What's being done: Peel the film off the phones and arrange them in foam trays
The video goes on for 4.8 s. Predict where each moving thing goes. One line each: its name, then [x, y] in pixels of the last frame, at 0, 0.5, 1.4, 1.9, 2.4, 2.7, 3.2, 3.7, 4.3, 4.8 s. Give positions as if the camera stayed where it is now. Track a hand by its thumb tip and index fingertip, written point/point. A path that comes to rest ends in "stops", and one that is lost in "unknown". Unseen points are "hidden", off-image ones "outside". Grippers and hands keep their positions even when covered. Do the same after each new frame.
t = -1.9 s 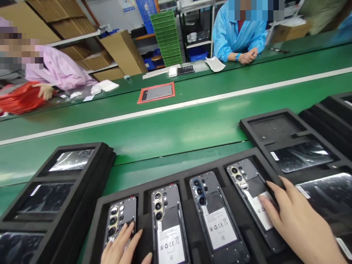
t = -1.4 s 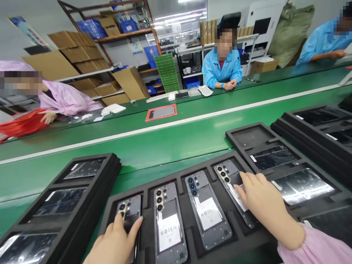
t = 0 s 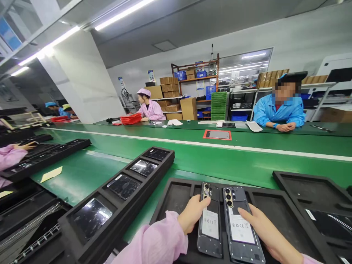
dark smartphone with silver camera rings: [211, 220] [248, 215] [265, 253] [249, 218] [244, 213] [245, 213] [246, 206] [266, 197] [254, 204] [245, 214]
dark smartphone with gold camera rings: hidden hidden outside [253, 227] [251, 232] [252, 233] [252, 217] [270, 217] [258, 215] [252, 230]
dark smartphone with blue camera rings: [227, 224] [236, 231] [259, 252] [244, 224] [241, 228] [243, 230] [245, 216] [265, 202] [245, 210] [242, 228]
dark smartphone with gold camera rings: [241, 224] [249, 218] [258, 234] [240, 220] [236, 220] [238, 221] [240, 211] [263, 192] [241, 205] [237, 220]
left hand: [214, 196]/[210, 201] [247, 195]/[241, 185] outside/[246, 210] [236, 181]/[238, 184] [239, 178]/[244, 185] [241, 183]/[246, 185] [246, 186]/[249, 188] [254, 220]/[251, 190] [235, 185]/[234, 177] [248, 194]/[253, 191]
right hand: [238, 207]/[234, 207] [247, 202]/[262, 187] [255, 240]/[252, 219] [243, 232]/[247, 198] [247, 229]/[242, 202] [254, 217]/[243, 199] [249, 245]/[234, 240] [261, 210]/[262, 195] [244, 252]/[243, 259] [258, 232]/[242, 220]

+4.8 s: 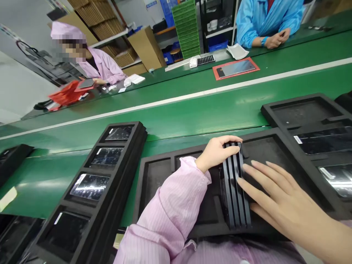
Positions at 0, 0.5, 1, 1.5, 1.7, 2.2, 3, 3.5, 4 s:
dark smartphone with silver camera rings: [239, 184] [235, 183] [232, 181] [235, 182] [230, 182] [222, 184] [227, 184] [224, 186] [228, 183]
dark smartphone with gold camera rings: [244, 183] [241, 183] [237, 180] [241, 181] [236, 181] [227, 183] [233, 183] [229, 185] [233, 182]
dark smartphone with blue camera rings: [233, 185] [230, 185] [226, 182] [229, 183] [225, 183] [217, 185] [222, 185] [220, 187] [223, 184]
dark smartphone with gold camera rings: [227, 186] [224, 186] [219, 184] [215, 186] [215, 187] [210, 190] [214, 190] [213, 188] [218, 186]
left hand: [238, 149]/[243, 144] [232, 142]/[240, 141] [229, 143]/[236, 139] [216, 146]/[219, 135] [210, 148]/[209, 138] [207, 149]/[204, 143] [208, 149]/[204, 144] [210, 148]/[206, 144] [215, 145]/[211, 140]
right hand: [254, 196]/[234, 187] [254, 192]/[231, 194] [248, 194]/[226, 198] [250, 208]/[228, 207] [250, 214]/[224, 208] [241, 216]/[218, 208] [246, 205]/[238, 181] [235, 208]/[233, 172] [239, 208]/[234, 172]

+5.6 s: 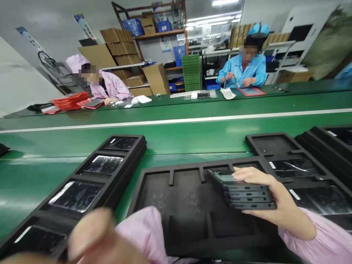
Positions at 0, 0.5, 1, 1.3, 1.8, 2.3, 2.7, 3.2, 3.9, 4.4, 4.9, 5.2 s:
dark smartphone with silver camera rings: [247, 199] [237, 217] [239, 226] [240, 229] [243, 236] [240, 223] [238, 183] [246, 224] [254, 248] [253, 249] [251, 245] [250, 242]
dark smartphone with gold camera rings: [250, 206] [241, 226] [243, 235] [243, 238] [247, 247] [244, 233] [239, 189] [249, 232] [257, 260] [256, 259] [254, 255] [254, 253]
dark smartphone with blue camera rings: [245, 193] [234, 211] [236, 217] [237, 219] [239, 226] [237, 215] [237, 177] [243, 216] [250, 237] [249, 237] [248, 235] [247, 232]
dark smartphone with gold camera rings: [239, 182] [229, 200] [234, 204] [234, 206] [236, 212] [234, 203] [235, 170] [240, 207] [245, 220] [244, 221] [243, 219] [243, 217]
right hand: [241, 205]/[239, 188] [235, 233]/[233, 202] [240, 243]/[239, 207] [243, 239]/[242, 212] [241, 238]/[241, 216] [239, 228]/[240, 207] [239, 185]/[239, 169] [254, 247]/[244, 206] outside/[251, 223] outside/[250, 222] outside/[251, 221] outside/[250, 220]

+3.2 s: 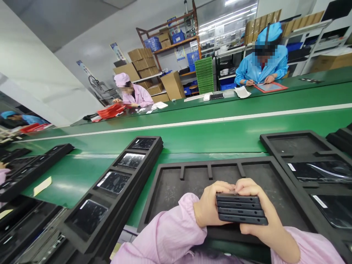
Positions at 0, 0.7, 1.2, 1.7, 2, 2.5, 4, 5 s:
dark smartphone with silver camera rings: [241, 213] [246, 233] [246, 234] [244, 231] [244, 228] [246, 237] [245, 223] [246, 230]
dark smartphone with gold camera rings: [243, 219] [248, 243] [248, 243] [246, 239] [246, 237] [248, 246] [248, 232] [248, 239]
dark smartphone with blue camera rings: [239, 205] [244, 224] [244, 225] [242, 222] [242, 220] [244, 228] [243, 215] [244, 221]
dark smartphone with gold camera rings: [237, 198] [241, 210] [240, 210] [239, 208] [239, 207] [241, 213] [240, 205] [241, 209]
left hand: [242, 225]/[231, 194] [236, 230]/[234, 203] [237, 231]/[233, 206] [236, 227]/[232, 205] [237, 224]/[230, 203] [237, 233]/[231, 207] [241, 224]/[234, 200] [240, 229]/[234, 202]
right hand: [241, 229]/[239, 196] [251, 262]/[245, 211] [248, 258]/[243, 210] [248, 254]/[243, 209] [248, 252]/[243, 208] [251, 262]/[246, 212] [248, 245]/[243, 204] [253, 259]/[244, 208]

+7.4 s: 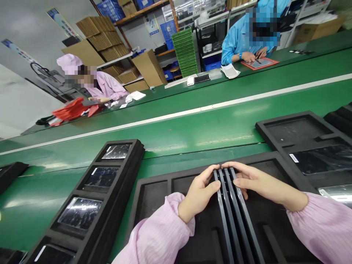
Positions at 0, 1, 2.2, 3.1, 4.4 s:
dark smartphone with silver camera rings: [231, 213] [229, 214] [231, 220] [245, 230] hidden
dark smartphone with gold camera rings: [224, 213] [221, 215] [224, 221] [236, 228] [213, 205]
dark smartphone with blue camera rings: [239, 213] [238, 214] [239, 220] [254, 232] hidden
dark smartphone with gold camera rings: [246, 212] [246, 214] [247, 219] [263, 234] hidden
clear protective film: hidden hidden hidden [236, 228] [191, 214]
left hand: [223, 181]/[222, 165] [224, 185]/[220, 170] [230, 202]/[221, 167] [234, 224]/[216, 191] [213, 213]/[213, 197]
right hand: [230, 181]/[220, 167] [226, 183]/[220, 170] [231, 197]/[220, 165] [233, 189]/[230, 168] outside/[218, 256]

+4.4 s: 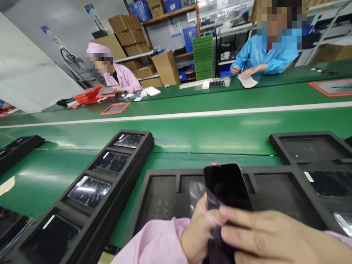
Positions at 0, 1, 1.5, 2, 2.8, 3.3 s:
dark smartphone with silver camera rings: hidden hidden [236, 201] [239, 210] [246, 229] [237, 206]
dark smartphone with gold camera rings: [228, 205] [226, 214] [217, 214] [228, 206] [295, 236] hidden
dark smartphone with blue camera rings: hidden hidden [232, 173] [235, 177] [241, 184] [234, 176]
dark smartphone with gold camera rings: hidden hidden [229, 171] [232, 174] [240, 180] [232, 172]
clear protective film: [208, 209] [229, 226] [215, 213] [228, 206] [295, 236] hidden
left hand: [229, 212]/[227, 198] [225, 209]/[229, 197] [225, 214]/[225, 197] [219, 206]/[225, 189] [251, 242]/[247, 210] [243, 232]/[238, 201]
right hand: outside/[233, 255] [244, 216]/[243, 220] unknown

